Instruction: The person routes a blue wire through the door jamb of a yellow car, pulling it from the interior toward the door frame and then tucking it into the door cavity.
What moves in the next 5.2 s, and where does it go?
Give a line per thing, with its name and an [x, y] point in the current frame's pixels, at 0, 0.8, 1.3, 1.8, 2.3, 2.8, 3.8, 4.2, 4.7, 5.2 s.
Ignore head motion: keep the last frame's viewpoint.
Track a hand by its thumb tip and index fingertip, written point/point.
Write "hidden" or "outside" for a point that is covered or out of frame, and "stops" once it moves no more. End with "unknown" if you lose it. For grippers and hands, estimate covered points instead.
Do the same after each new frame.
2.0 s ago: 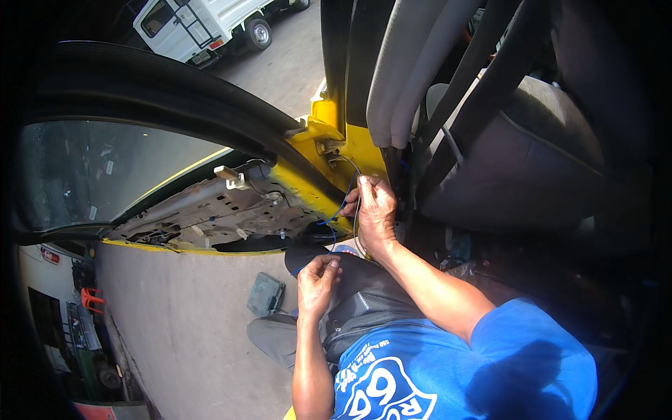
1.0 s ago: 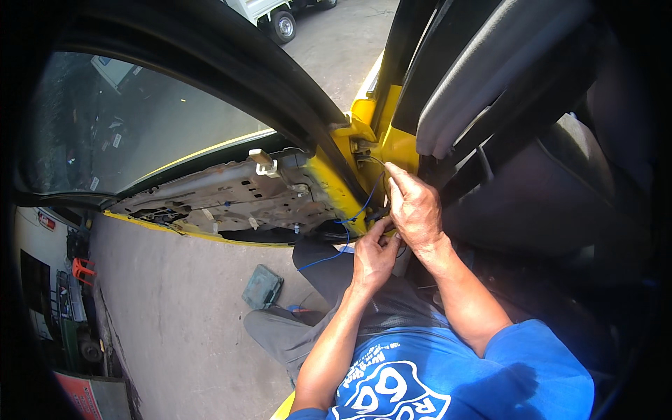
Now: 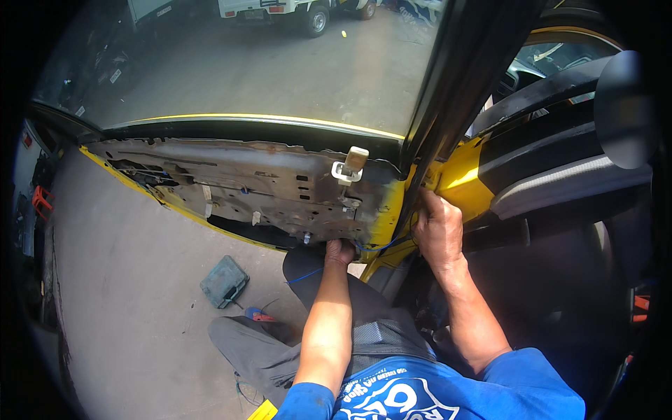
yellow rear car door with bare inner panel: [257, 147] [257, 147] [257, 147] [257, 147] [257, 147] [257, 147] [257, 147] [257, 147] [227, 134] [210, 169]
blue wire: [370, 249] [370, 249] [370, 249] [370, 249] [370, 249] [370, 249] [355, 252] [355, 251] [343, 255] [343, 255]
thin dark guide wire: [404, 231] hidden hidden [417, 269] [352, 261] [314, 266] [283, 282] [284, 287] [242, 320] [233, 324]
left hand: [333, 217]/[345, 211] [355, 207]/[369, 199] [362, 213]/[377, 205] [350, 219]/[359, 214] [341, 251]/[337, 250] [242, 318]/[237, 322] [205, 365]/[207, 374] [223, 370]/[227, 374] [223, 370]/[225, 372] [216, 366]/[219, 368]
right hand: [425, 205]/[420, 191] [433, 205]/[428, 194] [437, 208]/[434, 202] [427, 249]/[430, 237] [429, 243]/[431, 232] [439, 244]/[437, 223] [405, 232]/[403, 222] [399, 238]/[400, 226] [170, 167]/[171, 137] [140, 207]/[139, 199]

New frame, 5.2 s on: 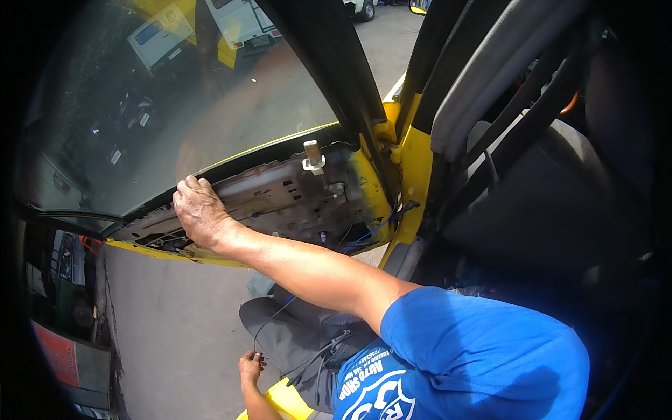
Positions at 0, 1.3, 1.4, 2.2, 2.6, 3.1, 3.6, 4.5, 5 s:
yellow rear car door with bare inner panel: [236, 181] [216, 196] [214, 194] [217, 200] [237, 181] [253, 166] [235, 177] [280, 251] [219, 222]
thin dark guide wire: [275, 315] [281, 338] [280, 341] [278, 348] [317, 335] [336, 314] [338, 284] hidden hidden
left hand: [258, 353]/[261, 355] [233, 360]/[232, 359] [235, 363]/[234, 362] [265, 390]/[267, 391] [282, 390]/[284, 389] [261, 346]/[259, 346] [266, 324]/[266, 319] [247, 347]/[248, 341] unknown
right hand: [185, 210]/[183, 205] [170, 240]/[170, 231] [169, 240]/[169, 231] [171, 236]/[168, 226] [189, 219]/[182, 207] [203, 201]/[193, 186] [224, 198]/[214, 176] [222, 242]/[221, 224] [200, 236]/[205, 208]

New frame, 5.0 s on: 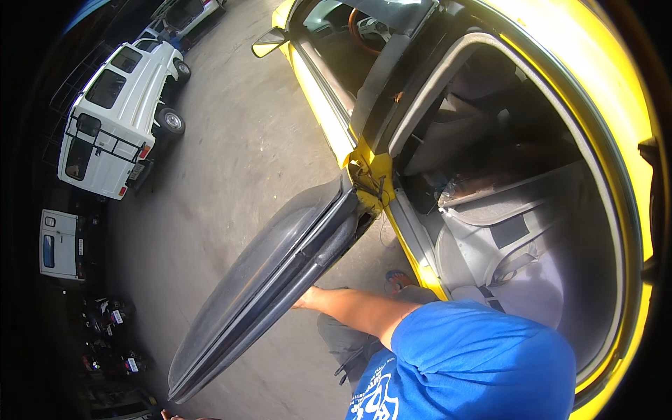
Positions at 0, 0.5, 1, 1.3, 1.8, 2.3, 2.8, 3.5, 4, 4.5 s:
yellow rear car door with bare inner panel: [278, 278] [277, 264] [257, 305] [238, 314] [217, 398] [295, 383] [398, 322] [439, 301] [424, 325] [393, 310]
yellow front car door with side mirror: [326, 89] [326, 89] [326, 89] [326, 89] [326, 89] [326, 89] [326, 89] [326, 89] [340, 98] [274, 112]
left hand: [174, 419]/[168, 407] [158, 399]/[159, 373] [193, 392]/[189, 361] [192, 388]/[189, 364] outside/[230, 410] outside [254, 347]/[256, 341] [290, 175]/[298, 177] [340, 135]/[345, 144] [259, 158]/[262, 162]
right hand: [286, 297]/[274, 280] [286, 291]/[276, 277] [307, 251]/[303, 239] [298, 282]/[291, 274] [255, 395]/[252, 379] outside outside outside outside outside

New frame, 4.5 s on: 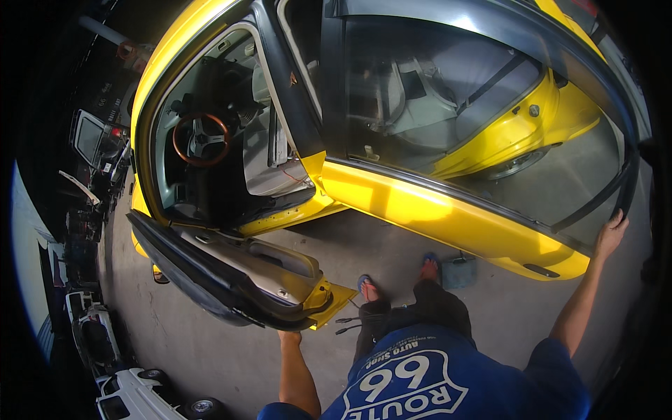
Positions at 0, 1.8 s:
yellow rear car door with bare inner panel: [472, 194] [540, 216]
yellow front car door with side mirror: [236, 278] [240, 303]
left hand: [280, 311]/[285, 311] [346, 289]/[340, 286]
right hand: [619, 210]/[623, 214] [567, 213]/[582, 220]

